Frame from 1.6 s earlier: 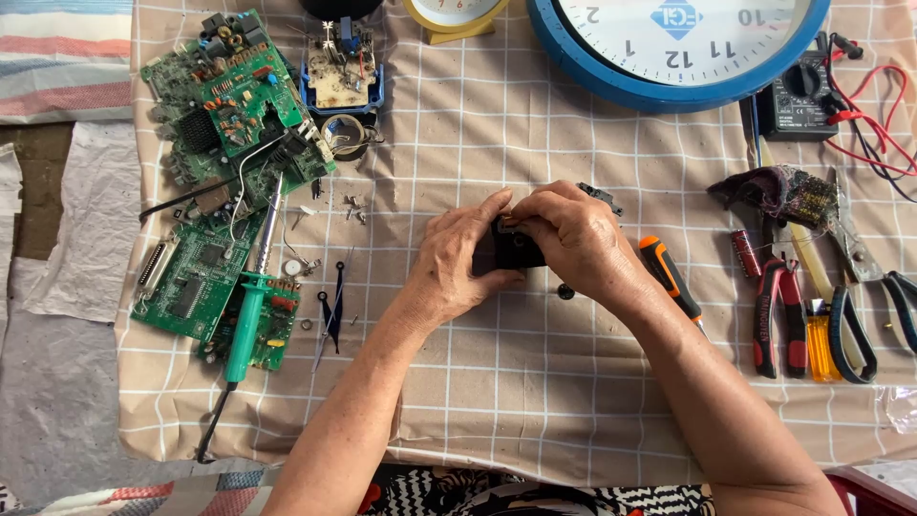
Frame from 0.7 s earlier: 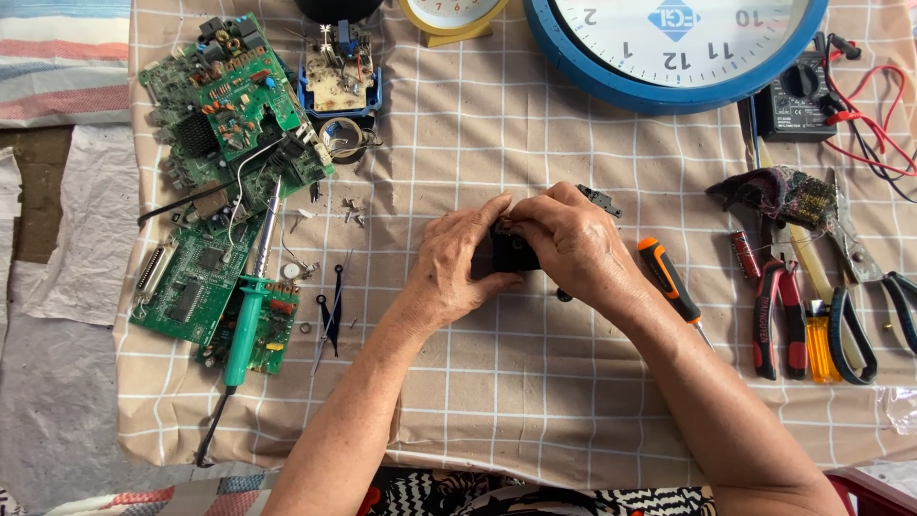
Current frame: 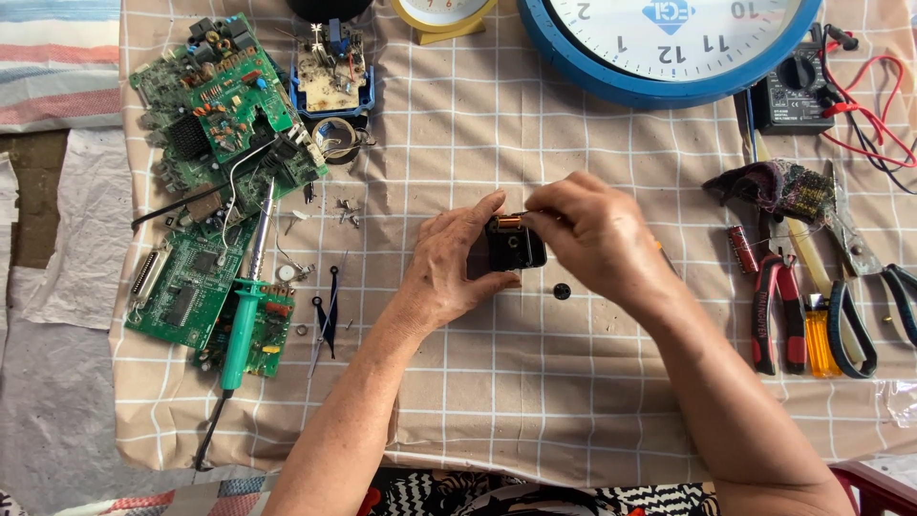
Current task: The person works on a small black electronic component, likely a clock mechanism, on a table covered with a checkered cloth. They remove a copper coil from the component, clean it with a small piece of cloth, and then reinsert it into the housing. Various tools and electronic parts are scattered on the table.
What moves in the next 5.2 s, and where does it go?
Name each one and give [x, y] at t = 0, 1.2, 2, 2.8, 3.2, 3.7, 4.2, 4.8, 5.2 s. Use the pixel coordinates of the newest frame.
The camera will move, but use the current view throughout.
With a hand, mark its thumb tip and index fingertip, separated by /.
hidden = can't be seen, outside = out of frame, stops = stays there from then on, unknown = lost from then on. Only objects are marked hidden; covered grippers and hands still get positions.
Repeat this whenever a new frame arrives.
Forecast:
copper coil assembly: [509, 222] [503, 223] [526, 198] [515, 212] [515, 218] [509, 219] stops
right hand: [533, 217]/[524, 202] [508, 244]/[501, 216] [533, 200]/[527, 189] [519, 222]/[512, 205] [523, 223]/[517, 209] [524, 220]/[516, 204] [512, 220]/[503, 211] stops

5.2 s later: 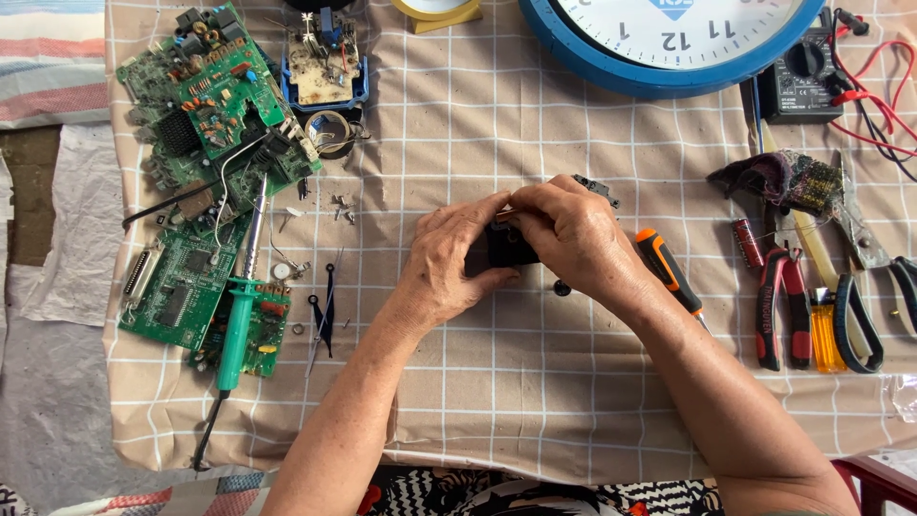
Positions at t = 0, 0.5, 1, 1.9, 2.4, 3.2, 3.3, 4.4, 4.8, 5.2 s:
small black plastic bracket: [598, 189] [598, 189] hidden hidden [590, 185] [554, 205] [540, 217] [513, 234] [524, 231] [561, 206]
right hand: [519, 216]/[506, 202] [589, 195]/[589, 186] [542, 215]/[534, 195] [530, 226]/[516, 206] [603, 199]/[604, 178] [570, 217]/[554, 203] [557, 224]/[538, 213] [535, 239]/[524, 240] [539, 223]/[525, 218] [576, 184]/[571, 172]

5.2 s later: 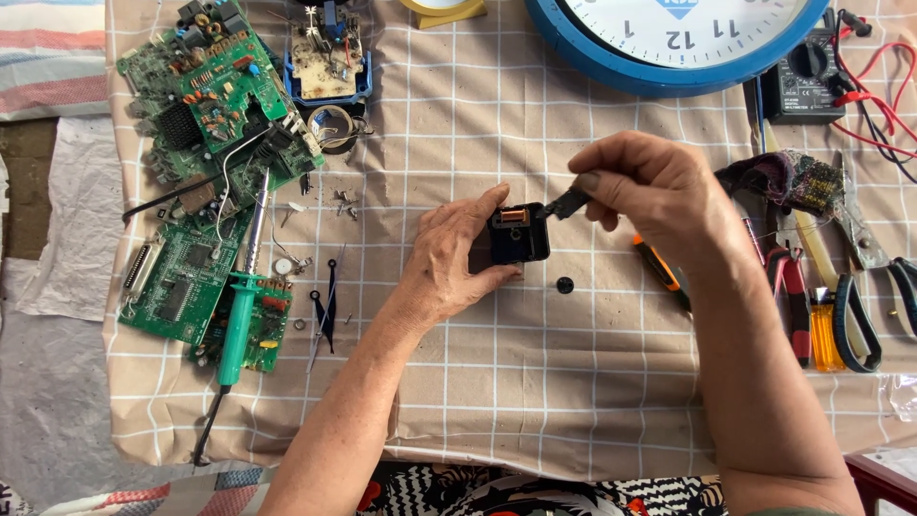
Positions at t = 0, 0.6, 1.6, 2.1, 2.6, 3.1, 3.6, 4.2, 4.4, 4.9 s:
copper coil assembly: [512, 218] [512, 218] [520, 208] [583, 190] [634, 179] [612, 198] [580, 180] [555, 197] stops
left hand: [515, 276]/[503, 186] [512, 277]/[502, 188] [512, 277]/[502, 186] [519, 284]/[506, 185] [469, 226]/[452, 173] [548, 201]/[555, 183] [555, 185]/[558, 163] [550, 203]/[553, 168] [548, 203]/[552, 173] [550, 206]/[550, 180]
right hand: [581, 182]/[576, 170] [541, 238]/[525, 199] [539, 222]/[529, 197] [591, 212]/[594, 186] [635, 204]/[641, 184] [613, 223]/[620, 203] [583, 202]/[593, 180] [560, 218]/[565, 196] [560, 219]/[565, 194] [567, 210]/[567, 193]

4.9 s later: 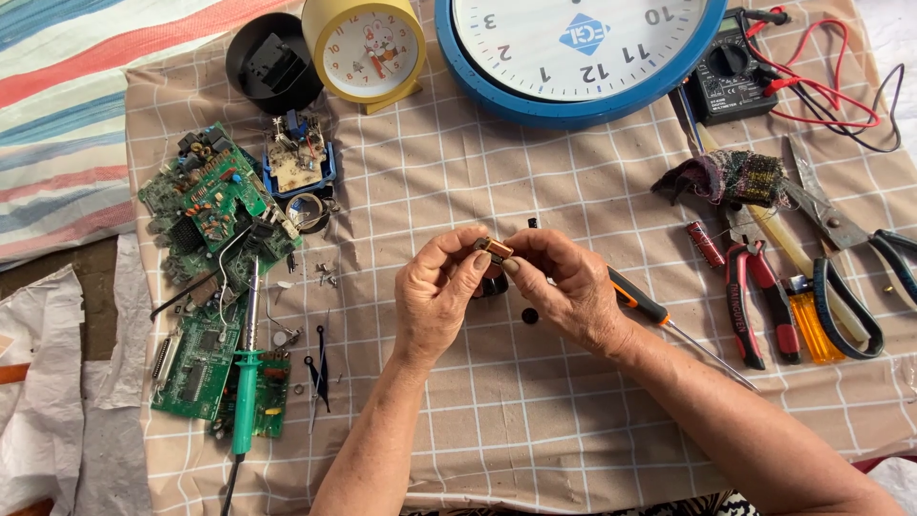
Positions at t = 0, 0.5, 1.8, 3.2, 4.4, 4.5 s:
left hand: [489, 257]/[486, 233] [476, 250]/[473, 226] [492, 258]/[486, 237] [502, 270]/[489, 232] [485, 259]/[477, 226] [483, 258]/[475, 225]
right hand: [508, 257]/[508, 241] [504, 263]/[506, 240] [515, 256]/[509, 260] [517, 243]/[512, 260] [557, 206]/[561, 202] [552, 215]/[552, 205]

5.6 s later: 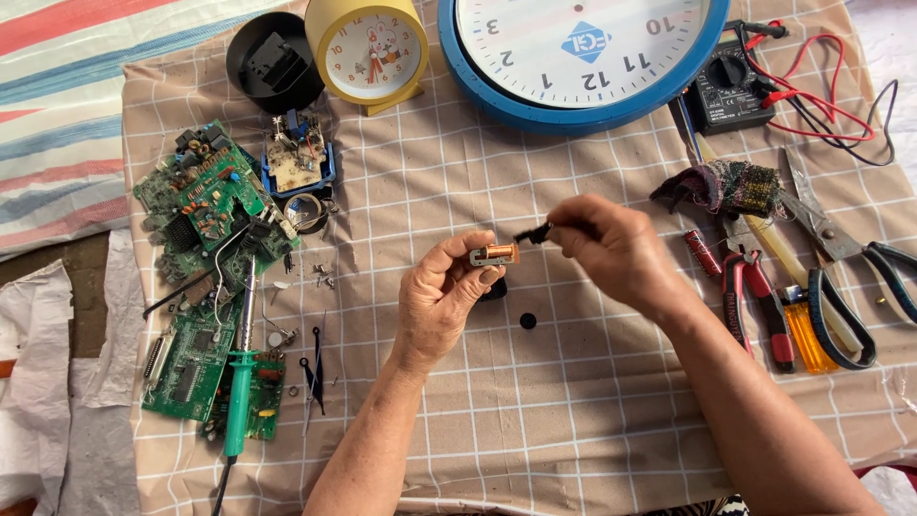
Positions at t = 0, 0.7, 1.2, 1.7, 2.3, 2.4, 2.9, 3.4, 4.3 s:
small black plastic bracket: [534, 234] [511, 255] [506, 260] [505, 282] [503, 282] [503, 282] [507, 273] [511, 259] [531, 272]
left hand: [500, 268]/[493, 237] [508, 271]/[499, 239] [509, 274]/[501, 245] [500, 268]/[493, 236] [497, 266]/[491, 234] [496, 267]/[489, 233] [492, 266]/[483, 230] [486, 263]/[476, 229] [499, 279]/[491, 244]
right hand: [556, 238]/[550, 221] [532, 257]/[534, 242] [528, 261]/[532, 251] [533, 276]/[533, 270] [532, 276]/[530, 255] [531, 277]/[528, 255] [535, 265]/[536, 249] [533, 258]/[538, 249] [535, 247]/[527, 257]

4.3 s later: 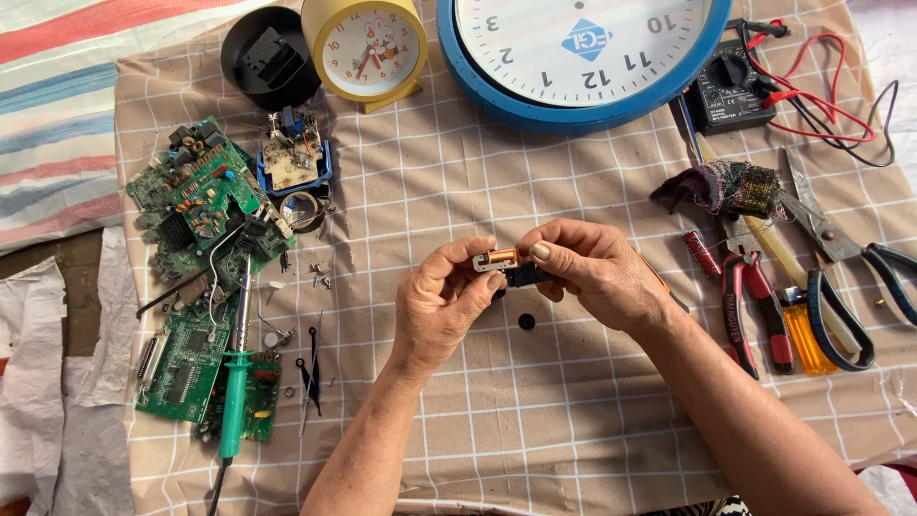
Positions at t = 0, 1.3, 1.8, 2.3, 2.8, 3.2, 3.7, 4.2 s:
copper coil assembly: [496, 259] [514, 257] [518, 251] [518, 255] [519, 256] [519, 256] [520, 252] [523, 242]
left hand: [496, 279]/[487, 243] [491, 271]/[482, 235] [503, 278]/[487, 235] [500, 282]/[485, 240] [499, 281]/[486, 240] [500, 280]/[487, 239] [500, 279]/[486, 255] [506, 280]/[482, 265]
right hand: [532, 247]/[524, 257] [536, 251]/[538, 262] [541, 247]/[542, 257] [543, 247]/[539, 259] [542, 250]/[539, 259] [545, 251]/[542, 260] [544, 246]/[542, 256] [548, 240]/[545, 249]

